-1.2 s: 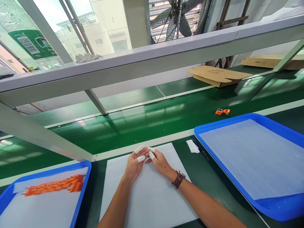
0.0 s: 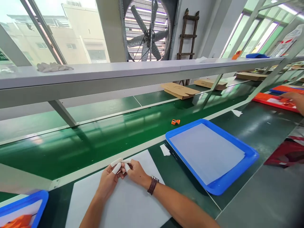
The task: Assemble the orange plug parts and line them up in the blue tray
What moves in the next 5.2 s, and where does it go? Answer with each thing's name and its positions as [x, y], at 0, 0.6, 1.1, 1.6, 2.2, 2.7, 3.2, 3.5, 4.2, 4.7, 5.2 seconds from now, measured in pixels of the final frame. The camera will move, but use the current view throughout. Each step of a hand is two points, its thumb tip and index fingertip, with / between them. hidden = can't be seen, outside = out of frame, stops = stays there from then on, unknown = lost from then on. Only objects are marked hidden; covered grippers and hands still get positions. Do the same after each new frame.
orange plug: [176, 122] [169, 127] [158, 128] outside [75, 226] [102, 186] [101, 193] [97, 201] [101, 186] [104, 186] [108, 181]
left hand: [121, 165]/[123, 159] [125, 169]/[126, 165] [127, 171]/[129, 167] [123, 180]/[125, 168] [111, 193]/[113, 185] [117, 187]/[115, 181] [118, 189]/[116, 177] [118, 190]/[118, 179] [119, 191]/[120, 183] stops
right hand: [126, 167]/[120, 167] [159, 131]/[159, 126] [162, 128]/[163, 127] [129, 179]/[123, 170] [117, 190]/[117, 186] [124, 187]/[119, 177] [124, 182]/[122, 175] [124, 183]/[122, 180] [125, 186]/[122, 182] stops

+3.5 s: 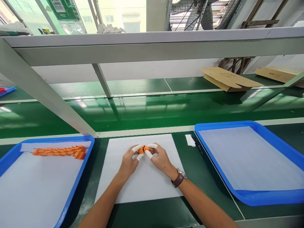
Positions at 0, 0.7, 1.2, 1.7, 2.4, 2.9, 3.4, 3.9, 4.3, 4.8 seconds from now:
orange plug: [144, 150] [143, 149] [144, 149] [146, 148] [144, 147] [140, 164] [58, 169] [56, 167] [62, 163] [65, 163]
left hand: [142, 154]/[143, 146] [142, 155]/[144, 149] [143, 155]/[145, 149] [143, 155]/[145, 150] [142, 154]/[142, 145] [140, 166]/[140, 155] [64, 169]/[59, 164] [62, 170]/[60, 161] [68, 167]/[61, 156] [71, 165]/[64, 157]
right hand: [148, 151]/[146, 148] [147, 153]/[145, 150] [148, 153]/[146, 150] [149, 154]/[147, 151] [150, 146]/[146, 146] [149, 150]/[147, 154] [148, 152]/[146, 155] stops

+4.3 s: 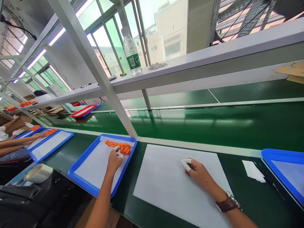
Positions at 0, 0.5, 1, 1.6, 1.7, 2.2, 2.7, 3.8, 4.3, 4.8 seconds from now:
orange plug: [120, 150] [121, 151] [167, 162] [176, 166] [177, 166] [176, 165] [172, 162] [122, 151] stops
left hand: [122, 154]/[119, 146] [123, 154]/[120, 147] [163, 167]/[165, 154] [175, 170]/[178, 162] [175, 170]/[178, 162] [174, 169]/[178, 163] [174, 167]/[172, 159] [123, 154]/[121, 149] [158, 153]/[160, 147] [133, 148]/[134, 143]
right hand: [186, 167]/[181, 164] [187, 167]/[180, 164] [181, 165]/[179, 161] [181, 167]/[178, 163] [180, 167]/[177, 163] [179, 167]/[176, 164] [186, 157]/[180, 157] [182, 164]/[177, 162] [183, 161]/[180, 167] [184, 160]/[182, 167]

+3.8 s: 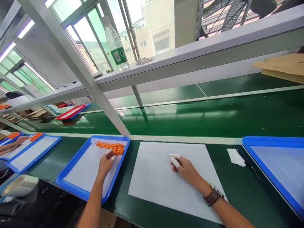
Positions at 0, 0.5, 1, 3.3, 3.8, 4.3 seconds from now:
left hand: [115, 155]/[113, 149] [150, 151]/[151, 144] [125, 148]/[126, 143] [176, 139]/[174, 146] [175, 143]/[176, 142] [177, 147]/[177, 145]
right hand: [173, 159]/[169, 157] [174, 156]/[172, 162] stops

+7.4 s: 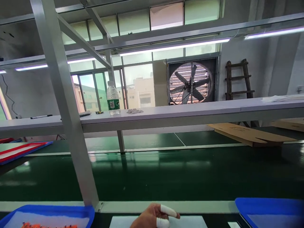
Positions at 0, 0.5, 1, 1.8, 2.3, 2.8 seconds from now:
left hand: [170, 220]/[174, 214] [171, 217]/[176, 217] [172, 221]/[179, 221] [171, 217]/[179, 219] [173, 218]/[178, 216] [175, 223]/[179, 216]

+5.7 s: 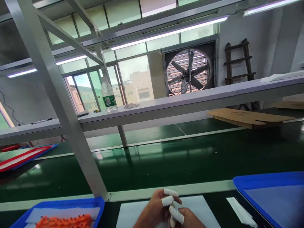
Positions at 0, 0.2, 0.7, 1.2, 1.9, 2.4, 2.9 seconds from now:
right hand: [169, 206]/[172, 226] [169, 205]/[170, 222] [169, 206]/[171, 219] [169, 210]/[171, 222] [170, 217]/[170, 222] stops

